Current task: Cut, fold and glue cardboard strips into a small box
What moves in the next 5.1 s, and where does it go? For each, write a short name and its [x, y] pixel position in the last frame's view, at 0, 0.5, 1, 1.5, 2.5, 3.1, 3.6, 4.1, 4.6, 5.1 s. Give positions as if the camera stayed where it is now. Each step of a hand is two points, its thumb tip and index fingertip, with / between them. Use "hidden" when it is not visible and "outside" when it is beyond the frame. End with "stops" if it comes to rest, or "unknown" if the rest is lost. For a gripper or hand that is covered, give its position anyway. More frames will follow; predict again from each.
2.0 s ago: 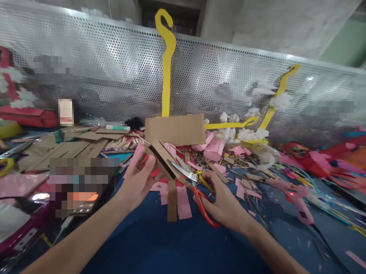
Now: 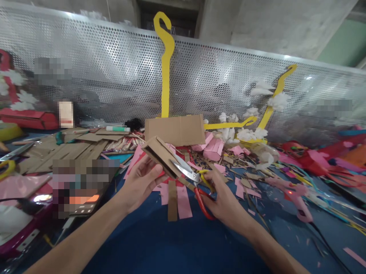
small hexagonal cardboard box: [163, 158] [163, 158] [163, 159] [165, 161] [171, 164] [171, 163] [170, 163] [182, 183] [160, 154] [160, 156]
scissors with red and yellow handles: [196, 180] [199, 180] [196, 181] [197, 183] [196, 182] [199, 177] [205, 176] [200, 180] [197, 182] [196, 183]
left hand: [162, 165]/[163, 156] [162, 166]/[163, 155] [163, 166]/[165, 159] [165, 169]/[167, 160] [169, 173]/[174, 161] [164, 163]/[166, 155] [153, 160]/[166, 163] [178, 192]/[181, 172] [155, 155]/[161, 163] [164, 165]/[163, 155]
right hand: [202, 190]/[203, 184] [203, 187]/[205, 185] [200, 193]/[201, 181] [203, 193]/[203, 186] [200, 192]/[201, 184] [199, 185]/[204, 184] [201, 184]/[203, 179] [197, 190]/[199, 185] [195, 197]/[201, 180] [198, 197]/[203, 181]

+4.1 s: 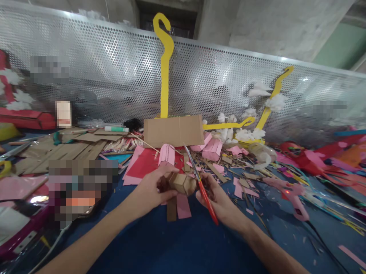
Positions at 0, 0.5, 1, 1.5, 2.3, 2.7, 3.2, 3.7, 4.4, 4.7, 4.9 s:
small hexagonal cardboard box: [182, 183] [160, 154] [159, 156] [159, 156] [160, 157] [160, 157] [161, 157] [162, 158] [164, 160] [166, 165] [167, 165]
left hand: [177, 192]/[180, 173] [155, 155]/[160, 163] [164, 166]/[163, 155] [163, 165]/[162, 154] [164, 165]/[163, 155] [164, 166]/[163, 161] [163, 166]/[164, 159] [164, 166]/[164, 161] [166, 170]/[167, 160] [171, 175]/[170, 165] [172, 175]/[171, 165]
right hand: [197, 190]/[199, 185] [194, 197]/[200, 180] [197, 197]/[202, 181] [202, 193]/[202, 180] [197, 194]/[203, 188] [197, 197]/[201, 188] [197, 197]/[203, 189] [199, 195]/[206, 190] [196, 194]/[204, 182] [194, 196]/[205, 188] [199, 196]/[208, 190]

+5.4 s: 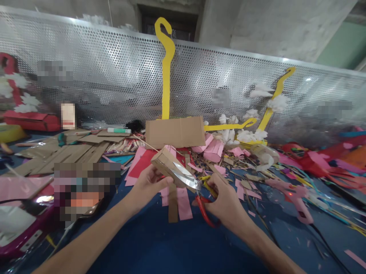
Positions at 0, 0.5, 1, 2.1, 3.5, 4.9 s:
small hexagonal cardboard box: [169, 167] [170, 167] [169, 170] [170, 171] [164, 160] [182, 181]
scissors with red and yellow handles: [198, 187] [199, 188] [197, 187] [195, 185] [203, 176] [200, 178]
left hand: [173, 177]/[173, 167] [172, 178]/[173, 168] [173, 181]/[173, 171] [172, 182]/[173, 176] [157, 159]/[163, 156] [179, 181]/[183, 173]
right hand: [202, 196]/[214, 192] [202, 196]/[215, 193] [197, 198]/[205, 186] [202, 195]/[202, 188] [203, 189]/[207, 176] [193, 198]/[193, 200]

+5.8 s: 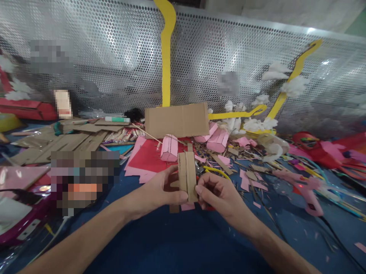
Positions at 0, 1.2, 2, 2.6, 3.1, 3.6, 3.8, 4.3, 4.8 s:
small hexagonal cardboard box: [187, 177] [188, 179] [189, 190] [167, 157] [162, 150] [165, 151] [167, 154] stops
left hand: [190, 196]/[192, 168] [189, 182]/[189, 168] [190, 181]/[193, 175] [173, 160]/[172, 158] [167, 153]/[164, 150] [168, 159]/[168, 150] [168, 163]/[169, 154] stops
right hand: [195, 186]/[199, 192] [191, 189]/[198, 196] [202, 179]/[202, 162] [205, 178]/[207, 172] [221, 178]/[214, 168] [205, 182]/[211, 169] [206, 182]/[207, 169] [204, 184]/[206, 178] [204, 182]/[211, 181]

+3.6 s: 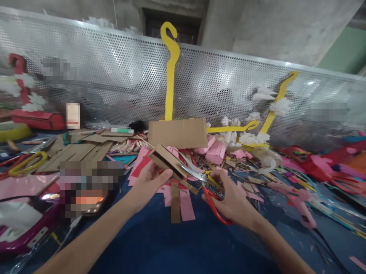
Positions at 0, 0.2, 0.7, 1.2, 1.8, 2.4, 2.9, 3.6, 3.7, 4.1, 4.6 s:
left hand: [172, 169]/[171, 161] [172, 173]/[171, 165] [172, 174]/[171, 164] [171, 174]/[170, 164] [172, 172]/[169, 162] [172, 176]/[171, 166] [173, 177]/[173, 167] [167, 172]/[166, 162] [166, 172]/[166, 162] [167, 173]/[165, 165] [167, 172]/[164, 166]
right hand: [205, 192]/[210, 180] [205, 193]/[207, 179] [203, 194]/[205, 188] [203, 192]/[210, 192] [202, 194]/[209, 182] [206, 196]/[206, 191] [203, 195]/[208, 194] [205, 196]/[203, 182] [206, 196]/[203, 184] [205, 198]/[203, 190] [208, 196]/[206, 192]

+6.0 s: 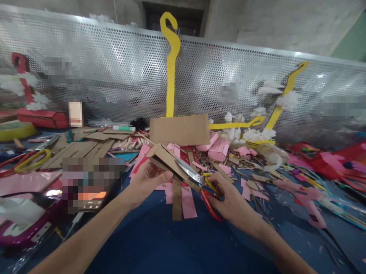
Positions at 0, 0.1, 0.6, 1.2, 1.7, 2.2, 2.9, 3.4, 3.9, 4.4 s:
small hexagonal cardboard box: [168, 163] [167, 163] [171, 164] [173, 193] [177, 196] [176, 198] [179, 194] [187, 198] [188, 193] [190, 194]
left hand: [171, 172]/[171, 163] [172, 172]/[170, 162] [170, 170]/[172, 162] [174, 164]/[184, 179] [175, 167]/[190, 187] [177, 168]/[189, 181] [189, 182]/[187, 176] [193, 199]/[194, 183] [194, 200]/[190, 183] [194, 202]/[192, 186]
right hand: [208, 192]/[208, 189] [208, 191]/[208, 189] [205, 186]/[206, 183] [204, 186]/[201, 183] [192, 212]/[190, 177] [192, 213]/[188, 179] [195, 199]/[192, 178] [201, 200]/[201, 191] [207, 193]/[202, 193] [208, 193]/[206, 203]

